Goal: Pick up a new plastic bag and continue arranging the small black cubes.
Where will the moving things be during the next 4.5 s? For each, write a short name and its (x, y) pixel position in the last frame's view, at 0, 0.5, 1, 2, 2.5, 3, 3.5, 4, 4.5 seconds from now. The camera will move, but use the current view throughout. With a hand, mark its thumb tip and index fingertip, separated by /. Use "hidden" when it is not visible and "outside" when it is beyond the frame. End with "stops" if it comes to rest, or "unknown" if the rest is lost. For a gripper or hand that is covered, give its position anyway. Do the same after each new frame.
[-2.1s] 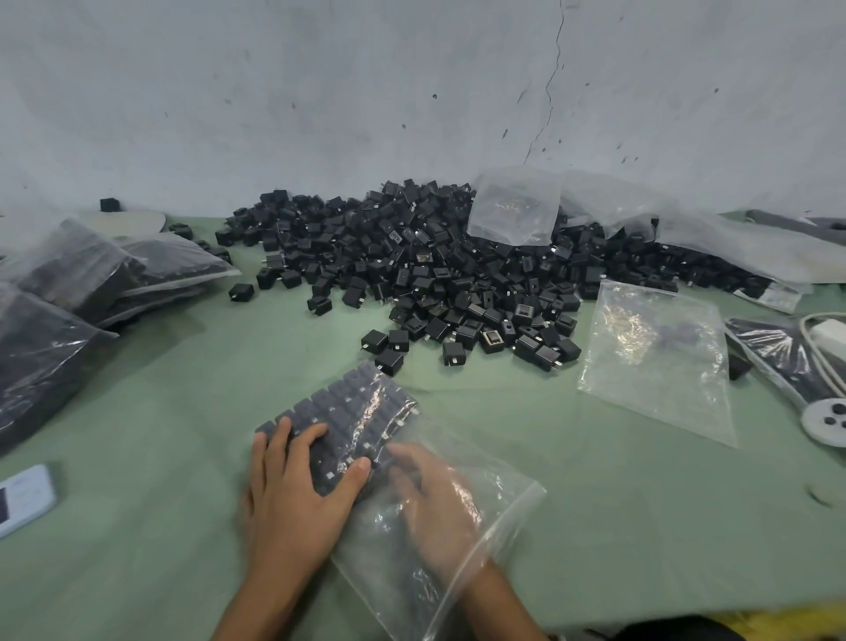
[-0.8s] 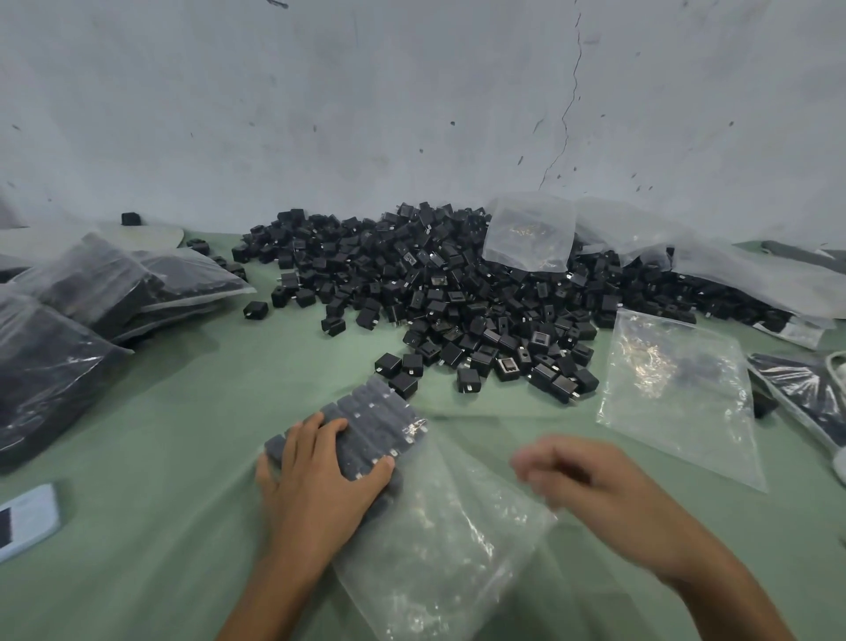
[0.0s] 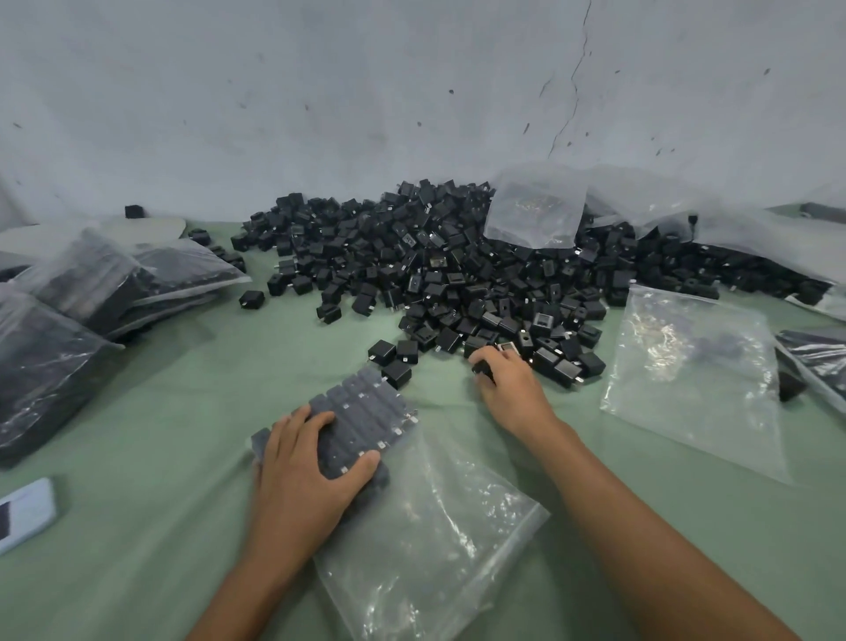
small black cube: (482, 369) outside (406, 476) (405, 463) hidden hidden hidden hidden hidden
small black cube: (397, 374) (397, 374) (397, 374) (397, 374) (397, 374) (397, 374) (393, 373) (511, 404) (455, 571)
left hand: (370, 455)/(330, 414) (370, 452)/(331, 414) (373, 449)/(330, 409) (371, 442)/(341, 399) (390, 432)/(341, 380) stops
right hand: (479, 374)/(470, 360) (520, 638)/(507, 612) (402, 502)/(403, 470) (401, 465)/(391, 440) (409, 468)/(397, 456) (442, 627)/(421, 626) (419, 381)/(386, 354) (521, 405)/(512, 391) (466, 588)/(454, 556)

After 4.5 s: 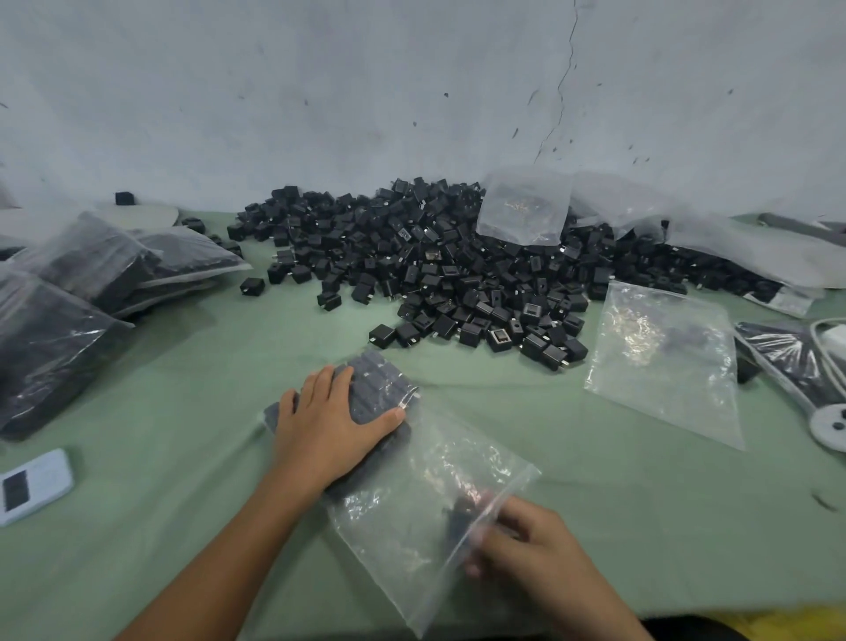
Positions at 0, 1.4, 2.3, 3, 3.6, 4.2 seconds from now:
small black cube: (498, 338) (498, 338) (498, 338) (490, 347) (534, 557) (429, 427)
left hand: (399, 408)/(347, 363) (403, 393)/(351, 368) (410, 393)/(351, 359) stops
right hand: (471, 537)/(460, 510) (425, 434)/(414, 406) (516, 356)/(502, 353) (482, 351)/(486, 336) (534, 584)/(518, 546) (434, 435)/(437, 418)

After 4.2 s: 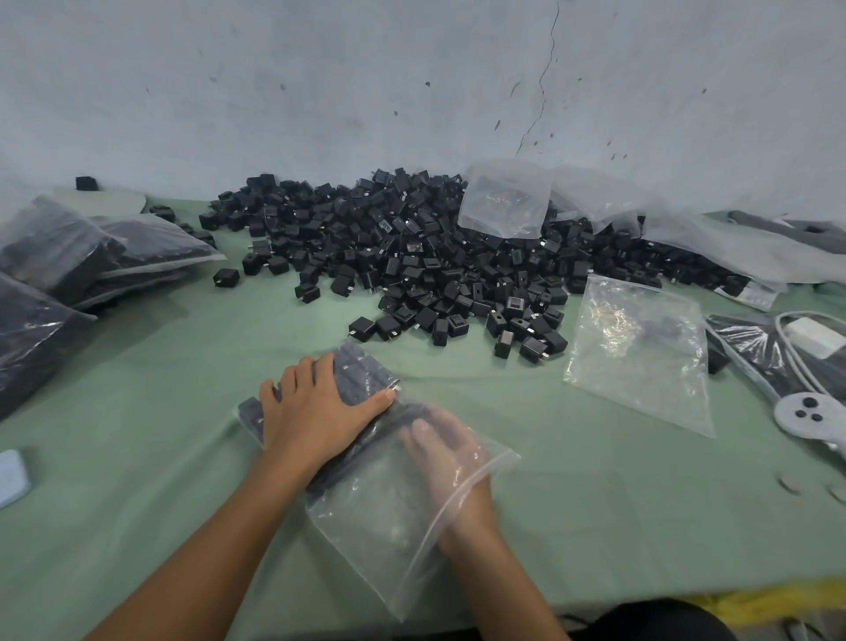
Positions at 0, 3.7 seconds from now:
left hand: (393, 388)/(329, 354) (505, 546)/(471, 440)
right hand: (415, 428)/(418, 412) (521, 437)/(515, 445)

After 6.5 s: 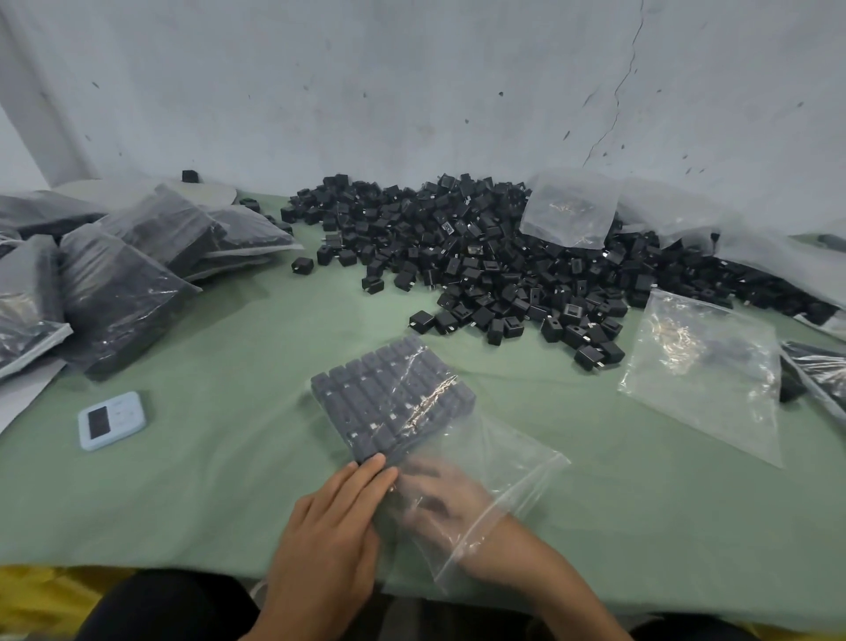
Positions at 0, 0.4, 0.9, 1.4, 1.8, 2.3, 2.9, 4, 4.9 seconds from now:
clear zip bag with rows of black cubes: (431, 447) (427, 451) (425, 444) (430, 449) (430, 454) (429, 450) (428, 444) (429, 446) (421, 422)
small black cube: (496, 332) (496, 332) (495, 329) (526, 351) (588, 589) (452, 495) (408, 467) hidden hidden
left hand: (367, 533)/(394, 481) (367, 526)/(392, 477) (369, 530)/(398, 483) (376, 518)/(397, 482) (380, 508)/(393, 479) (377, 512)/(392, 477) (378, 512)/(392, 474) (391, 512)/(406, 470) (393, 472)/(423, 488)
right hand: (404, 500)/(393, 498) (550, 447)/(535, 447) (484, 335)/(497, 313) (516, 335)/(517, 329) (578, 579)/(561, 566) (465, 504)/(445, 485) (415, 481)/(407, 456) (429, 541)/(403, 515) (442, 328)/(415, 311)

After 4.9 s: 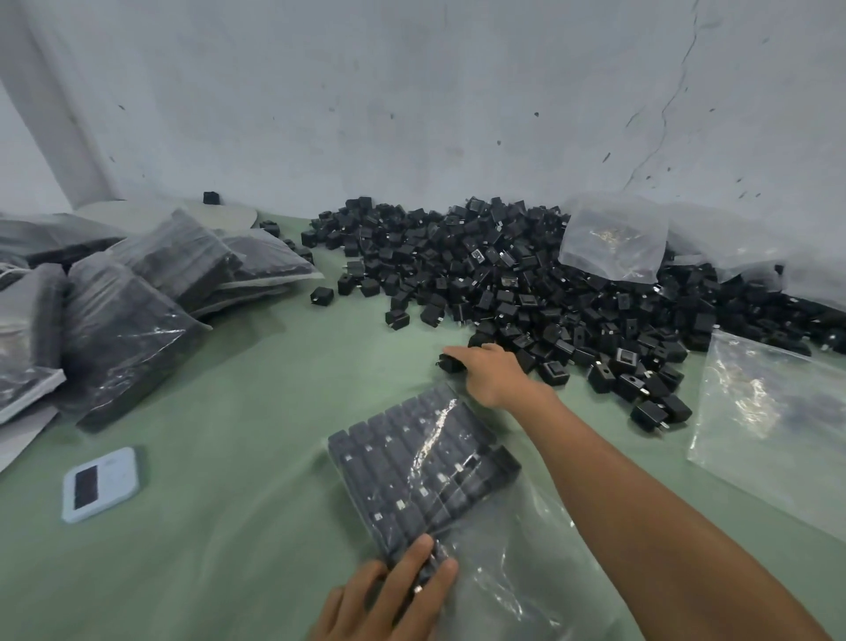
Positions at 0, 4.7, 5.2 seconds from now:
left hand: (430, 587)/(464, 597) (469, 595)/(467, 559) (464, 590)/(463, 553)
right hand: (476, 373)/(444, 351) (469, 612)/(464, 543) (669, 566)/(641, 569)

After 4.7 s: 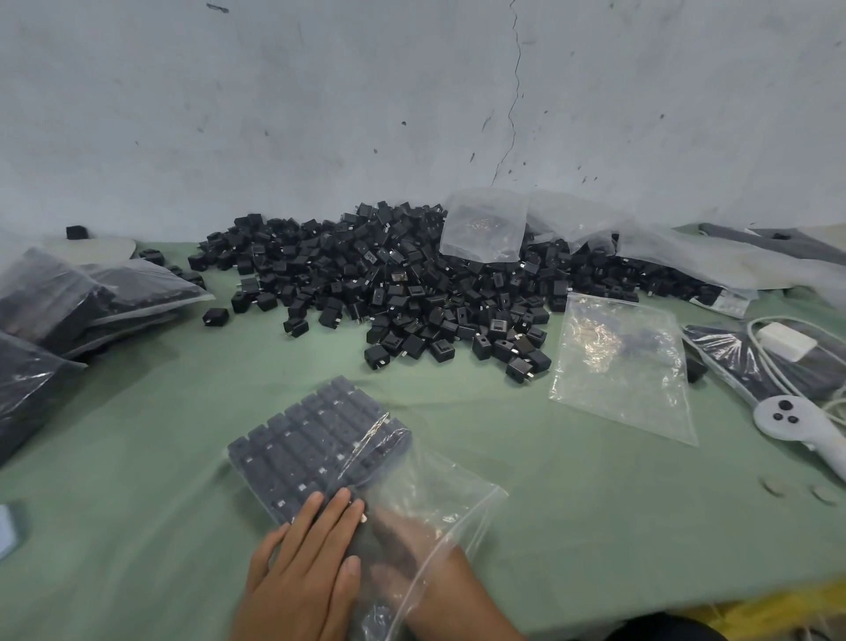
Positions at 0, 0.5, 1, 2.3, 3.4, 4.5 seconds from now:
small black cube: (518, 370) (518, 370) (514, 372) (396, 533) (375, 493) hidden
left hand: (354, 539)/(364, 518) (352, 538)/(362, 515) (350, 539)/(362, 512) (346, 556)/(356, 509) (357, 565)/(362, 513) (362, 523)/(381, 498)
right hand: (371, 563)/(363, 508) (500, 471)/(487, 481) (507, 381)/(508, 360) (411, 540)/(400, 505) (376, 491)/(365, 473) (386, 527)/(377, 478)

